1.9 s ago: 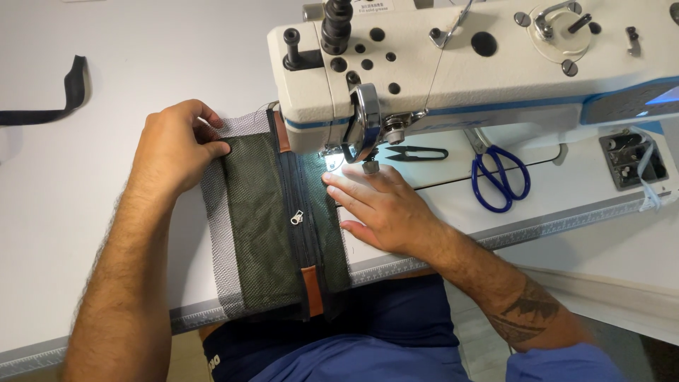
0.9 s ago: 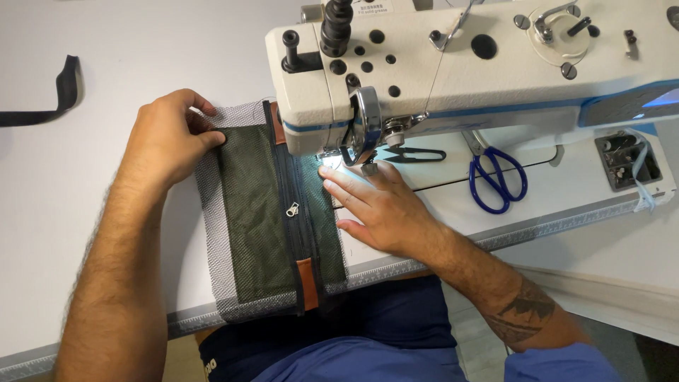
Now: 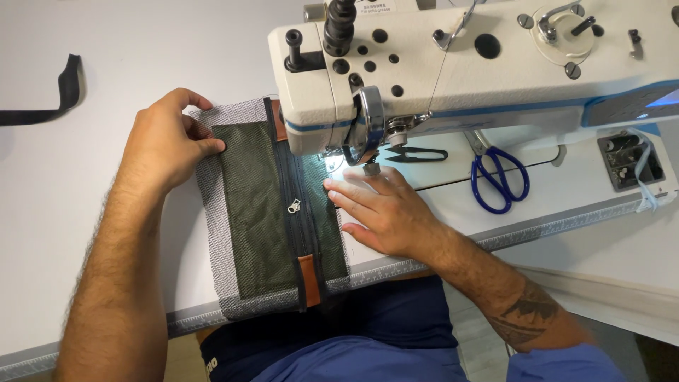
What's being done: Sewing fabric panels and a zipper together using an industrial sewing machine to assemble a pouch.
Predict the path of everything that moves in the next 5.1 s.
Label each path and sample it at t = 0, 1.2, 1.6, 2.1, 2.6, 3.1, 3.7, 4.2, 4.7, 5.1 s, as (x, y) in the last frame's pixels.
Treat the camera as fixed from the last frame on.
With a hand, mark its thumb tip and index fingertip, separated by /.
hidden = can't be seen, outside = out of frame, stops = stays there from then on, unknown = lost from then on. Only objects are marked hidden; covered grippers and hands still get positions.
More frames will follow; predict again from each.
green fabric and mesh pouch panel with zipper: (275, 206) (274, 191) (274, 190) (271, 176) (270, 167) (270, 165) (264, 144) (264, 143) (263, 134) (262, 122)
left hand: (220, 149)/(209, 113) (225, 171)/(190, 95) (224, 171)/(198, 99) (221, 157)/(199, 85) (227, 156)/(188, 81) (226, 165)/(198, 87) (220, 142)/(193, 71) (229, 177)/(190, 95) (225, 166)/(195, 88) (223, 153)/(194, 78)
right hand: (340, 225)/(331, 193) (344, 230)/(336, 204) (343, 229)/(333, 200) (340, 223)/(331, 188) (347, 229)/(337, 194) (344, 231)/(333, 199) (339, 225)/(330, 180) (347, 238)/(339, 211) (345, 231)/(335, 200) (343, 228)/(331, 187)

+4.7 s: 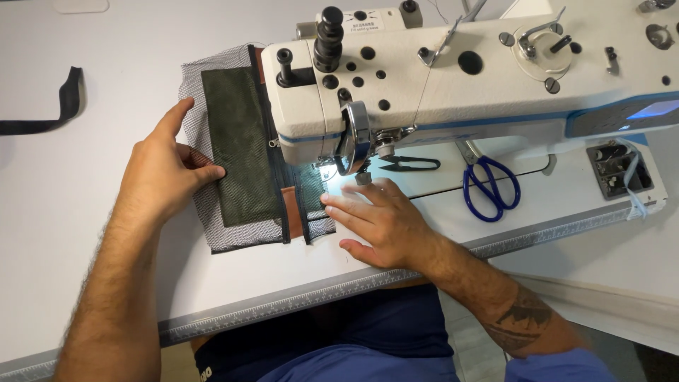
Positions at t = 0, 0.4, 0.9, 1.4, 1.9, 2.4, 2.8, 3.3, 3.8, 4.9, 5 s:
green fabric and mesh pouch panel with zipper: (258, 144) (256, 132) (256, 129) (254, 117) (250, 117) (251, 113) (250, 108) (250, 107) (249, 105) (234, 223) (243, 230)
left hand: (220, 176)/(192, 100) (219, 163)/(192, 90) (219, 161)/(193, 89) (216, 147)/(191, 74) (214, 148)/(189, 80) (215, 144)/(189, 76) (213, 139)/(189, 71) (213, 136)/(189, 70) (211, 136)/(186, 69) (255, 270)/(241, 246) (268, 285)/(254, 255)
right hand: (338, 239)/(328, 208) (336, 237)/(324, 196) (337, 240)/(326, 204) (332, 240)/(326, 192) (332, 244)/(328, 194) (333, 244)/(336, 197) (333, 242)/(337, 196) (332, 241)/(338, 197) (338, 227)/(342, 188) (343, 233)/(351, 208) (345, 234)/(353, 207)

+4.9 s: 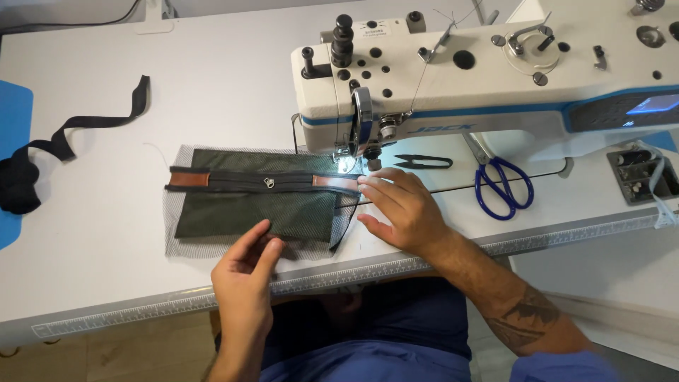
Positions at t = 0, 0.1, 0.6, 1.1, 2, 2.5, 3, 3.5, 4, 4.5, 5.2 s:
green fabric and mesh pouch panel with zipper: (261, 198) (268, 204) (272, 211) (275, 214) (273, 213) (270, 209) (270, 209) (268, 205) (267, 203) (267, 199) (268, 197)
left hand: (276, 242)/(266, 223) (286, 255)/(276, 230) (294, 304)/(283, 279) (184, 183)/(188, 161) (207, 196)/(204, 184) (201, 186)/(205, 175) (201, 184)/(204, 174) (200, 180)/(203, 169) (201, 178)/(202, 167) stops
right hand: (354, 213)/(362, 190) (356, 212)/(363, 189) (355, 210)/(361, 192) (352, 224)/(347, 198) (347, 225)/(341, 196) (346, 225)/(341, 193) (348, 227)/(342, 186) (347, 232)/(341, 185) (347, 227)/(340, 183) stops

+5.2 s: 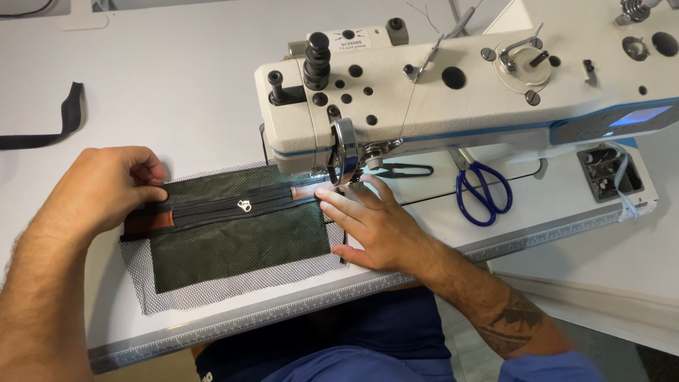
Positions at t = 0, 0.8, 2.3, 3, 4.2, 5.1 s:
green fabric and mesh pouch panel with zipper: (240, 222) (240, 221) (242, 215) (241, 212) (240, 203) (236, 190)
left hand: (158, 199)/(159, 187) (160, 198)/(160, 187) (158, 197)/(157, 187) (157, 192)/(157, 180) (157, 183)/(157, 171) (156, 169)/(153, 157)

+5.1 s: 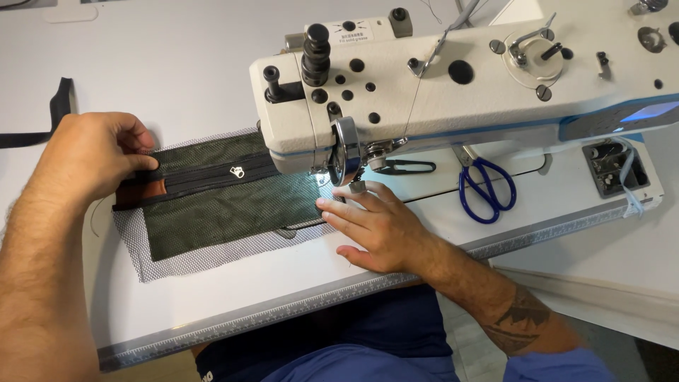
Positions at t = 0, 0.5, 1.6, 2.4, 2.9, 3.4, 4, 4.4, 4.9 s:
green fabric and mesh pouch panel with zipper: (233, 189) (230, 177) (226, 158) (227, 145) (226, 139) (226, 138) (223, 139) (219, 182) (282, 263)
left hand: (150, 167)/(147, 155) (145, 156)/(146, 143) (143, 135)/(140, 122) (144, 118)/(145, 106) (146, 112)/(145, 97) (146, 109)/(146, 95) (142, 112)/(143, 97) (126, 190)/(120, 169) (245, 340)/(227, 332)
right hand: (334, 247)/(327, 216) (333, 241)/(322, 202) (330, 243)/(318, 198) (333, 254)/(316, 205) (331, 262)/(317, 212) (330, 264)/(321, 214) (337, 265)/(326, 213) (344, 267)/(338, 221) (356, 246)/(352, 217)

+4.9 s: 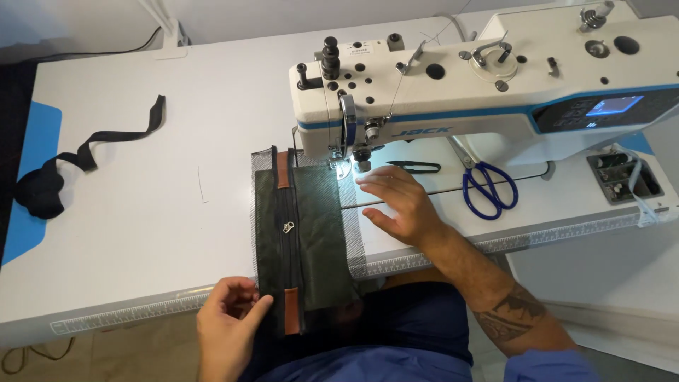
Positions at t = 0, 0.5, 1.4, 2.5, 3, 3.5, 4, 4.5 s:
green fabric and mesh pouch panel with zipper: (303, 238) (304, 236) (291, 222) (262, 153) (264, 161) (263, 162) (260, 172) (311, 236)
left hand: (268, 298)/(254, 289) (262, 273)/(250, 262) (252, 209)/(244, 199) (245, 111)/(263, 107) (261, 121)/(266, 103) (258, 122)/(264, 101) (251, 130)/(259, 108) (267, 231)/(255, 216)
right hand: (361, 210)/(359, 188) (349, 230)/(344, 197) (341, 239)/(336, 194) (342, 220)/(344, 183) (367, 189)/(370, 153) (366, 189)/(372, 166) (369, 193)/(369, 162) (366, 194)/(364, 175)

